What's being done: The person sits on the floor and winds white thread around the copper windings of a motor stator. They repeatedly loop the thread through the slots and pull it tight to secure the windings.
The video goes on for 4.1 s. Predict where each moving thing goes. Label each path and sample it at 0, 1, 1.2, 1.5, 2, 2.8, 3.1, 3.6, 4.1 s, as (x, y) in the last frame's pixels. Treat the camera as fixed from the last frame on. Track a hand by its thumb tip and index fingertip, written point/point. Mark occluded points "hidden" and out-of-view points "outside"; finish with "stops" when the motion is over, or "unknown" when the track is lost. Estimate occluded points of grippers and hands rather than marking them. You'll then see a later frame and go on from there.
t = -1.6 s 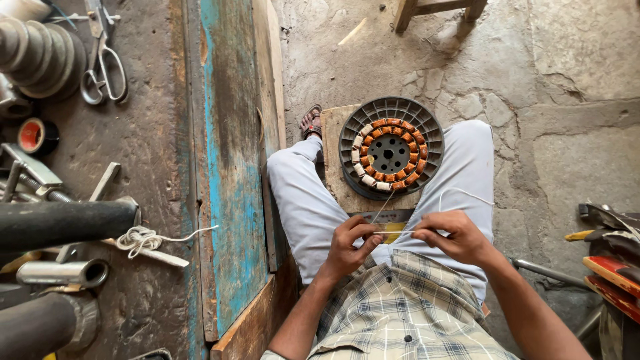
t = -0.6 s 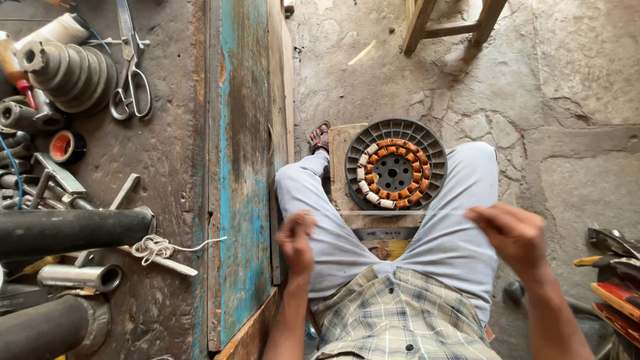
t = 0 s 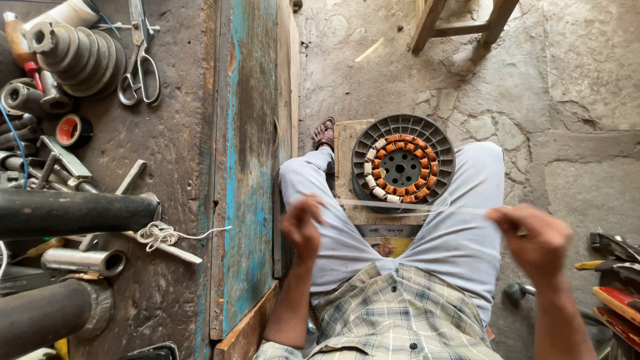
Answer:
long white thread: (405, 207) (404, 242) (383, 202) (400, 219) (396, 226) (394, 228) (394, 229) (435, 261) (406, 246)
left hand: (316, 207)/(324, 207) (395, 245)/(393, 236) (293, 195)/(295, 193) (403, 250)/(399, 233) (383, 242)/(372, 210) (366, 230)/(370, 224) (340, 241)/(352, 238) (421, 289)/(423, 273) (407, 251)/(413, 237)
right hand: (490, 215)/(495, 213) (422, 244)/(427, 236) (480, 214)/(486, 209) (409, 250)/(416, 241) (407, 243)/(412, 234) (429, 236)/(429, 224) (452, 222)/(452, 212) (495, 201)/(493, 192) (422, 256)/(413, 254)

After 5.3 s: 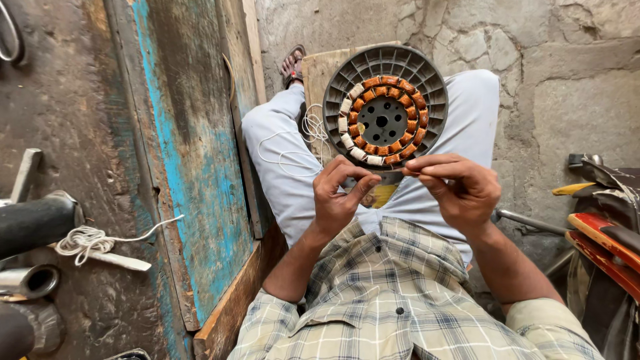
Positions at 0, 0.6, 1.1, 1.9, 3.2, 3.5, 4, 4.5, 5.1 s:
long white thread: (318, 155) (315, 154) (315, 154) (314, 153) (370, 164) (423, 149) (372, 171) stops
left hand: (377, 179)/(370, 175) (380, 186)/(372, 185) (383, 184)/(373, 184) (393, 177)/(396, 167) (360, 195)/(373, 192) (347, 201)/(356, 200) (359, 206)/(366, 204) (367, 208)/(374, 208) (363, 209)/(370, 209)
right hand: (425, 173)/(427, 169) (439, 157)/(453, 159) (428, 148)/(439, 147) (401, 137)/(402, 119) (477, 152)/(488, 125) (548, 151)/(532, 153) (476, 167)/(480, 150) (413, 195)/(412, 183) (434, 173)/(434, 160)

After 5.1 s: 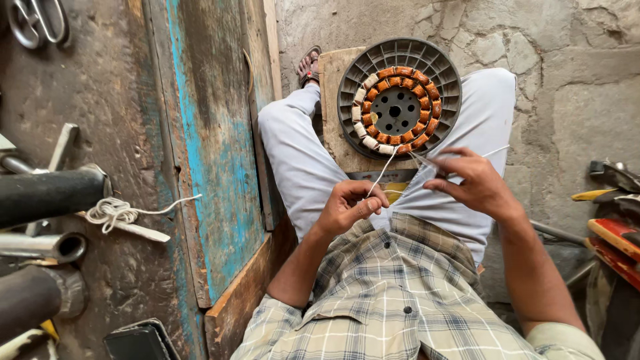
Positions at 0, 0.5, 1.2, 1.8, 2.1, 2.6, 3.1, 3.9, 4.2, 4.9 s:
long white thread: (388, 164) (426, 152) (378, 152) (390, 164) (380, 157) (380, 137) (371, 122) (371, 123) (369, 120) (510, 156)
left hand: (374, 204)/(382, 205) (357, 194)/(370, 196) (357, 132)/(346, 107) (393, 161)/(388, 133) (397, 156)/(387, 128) (397, 162)/(380, 134) (392, 170)/(394, 163) (402, 161)/(398, 150) (400, 158)/(396, 147) (404, 164)/(400, 153)
right hand: (447, 172)/(448, 159) (540, 134)/(567, 114) (400, 180)/(400, 175) (396, 189)/(395, 186) (377, 145)/(371, 139) (381, 113)/(388, 107) (384, 105)/(384, 101) (380, 104)/(379, 99) (379, 105)/(379, 98) (583, 182)/(594, 163)

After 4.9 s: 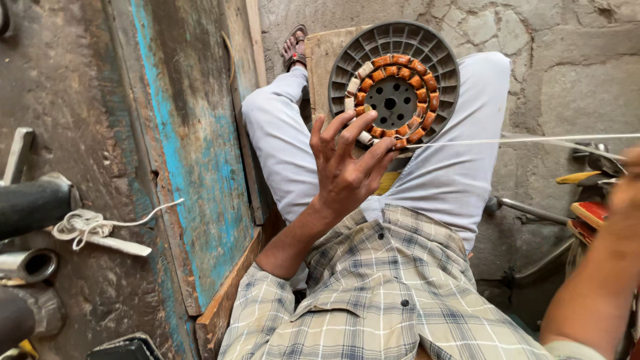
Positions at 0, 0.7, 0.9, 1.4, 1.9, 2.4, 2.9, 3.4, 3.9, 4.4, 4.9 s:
long white thread: (500, 141) (397, 175) (397, 176) (392, 163) (398, 167) (384, 175) (395, 189) (413, 202) (456, 162) (399, 158) (388, 147)
left hand: (395, 155)/(392, 143) (390, 151)/(387, 139) (392, 146)/(387, 136) (390, 152)/(382, 140) (396, 152)/(385, 135) (385, 162)/(372, 145) (386, 163)/(380, 143) (397, 201)/(391, 194) (383, 156)/(376, 151) (363, 175)/(356, 157) (298, 153)/(307, 147)
right hand: (571, 167)/(582, 148) (394, 193)/(394, 184) (407, 211)/(398, 202) (403, 207)/(396, 207) (402, 221)/(401, 218) (380, 236)/(386, 232) (378, 235)/(388, 231) (438, 219)/(432, 217) (569, 191)/(537, 191) (424, 188)/(426, 182) (481, 145)/(483, 139)

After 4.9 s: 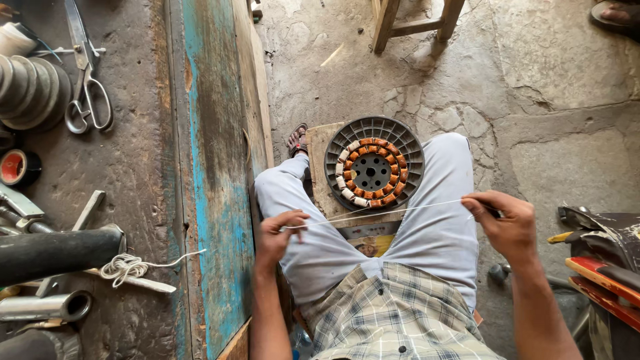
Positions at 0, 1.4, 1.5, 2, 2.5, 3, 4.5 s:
long white thread: (380, 212) (357, 219) (346, 206) (370, 231) (362, 217) (327, 193) (375, 230)
left hand: (302, 222)/(310, 217) (289, 212)/(300, 216) (269, 200)/(269, 198) (341, 234)/(340, 226) (369, 243)/(368, 230) (376, 250)/(365, 223) (356, 240)/(358, 230)
right hand: (458, 206)/(459, 201) (409, 230)/(410, 221) (422, 216)/(425, 208) (406, 230)/(410, 222) (388, 237)/(389, 225) (377, 242)/(380, 233) (406, 232)/(405, 224)

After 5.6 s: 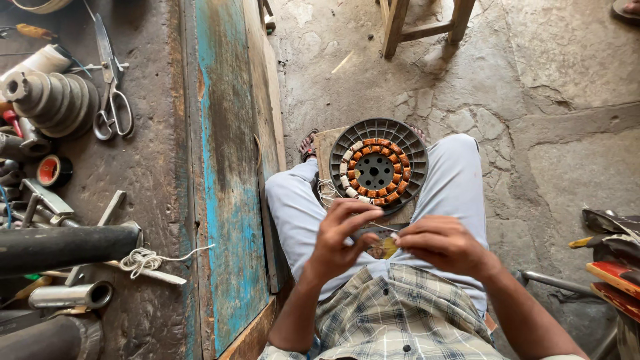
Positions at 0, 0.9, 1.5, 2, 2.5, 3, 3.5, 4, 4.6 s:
long white thread: (380, 226) (360, 212) (339, 201) (337, 199) (336, 202) (336, 201) (329, 197) (366, 230) (421, 205)
left hand: (378, 238)/(378, 218) (380, 238)/(377, 235) (375, 233)/(374, 233) (374, 228)/(373, 230) (361, 227)/(359, 224) (375, 228)/(370, 223) (386, 220)/(384, 213) (400, 252)/(396, 239) (361, 230)/(377, 232)
right hand: (409, 247)/(404, 237) (394, 236)/(390, 221) (400, 231)/(401, 220) (400, 230)/(403, 224) (411, 203)/(418, 200) (409, 196)/(410, 190) (395, 189)/(391, 179) (367, 293)/(347, 283) (570, 186)/(571, 173)

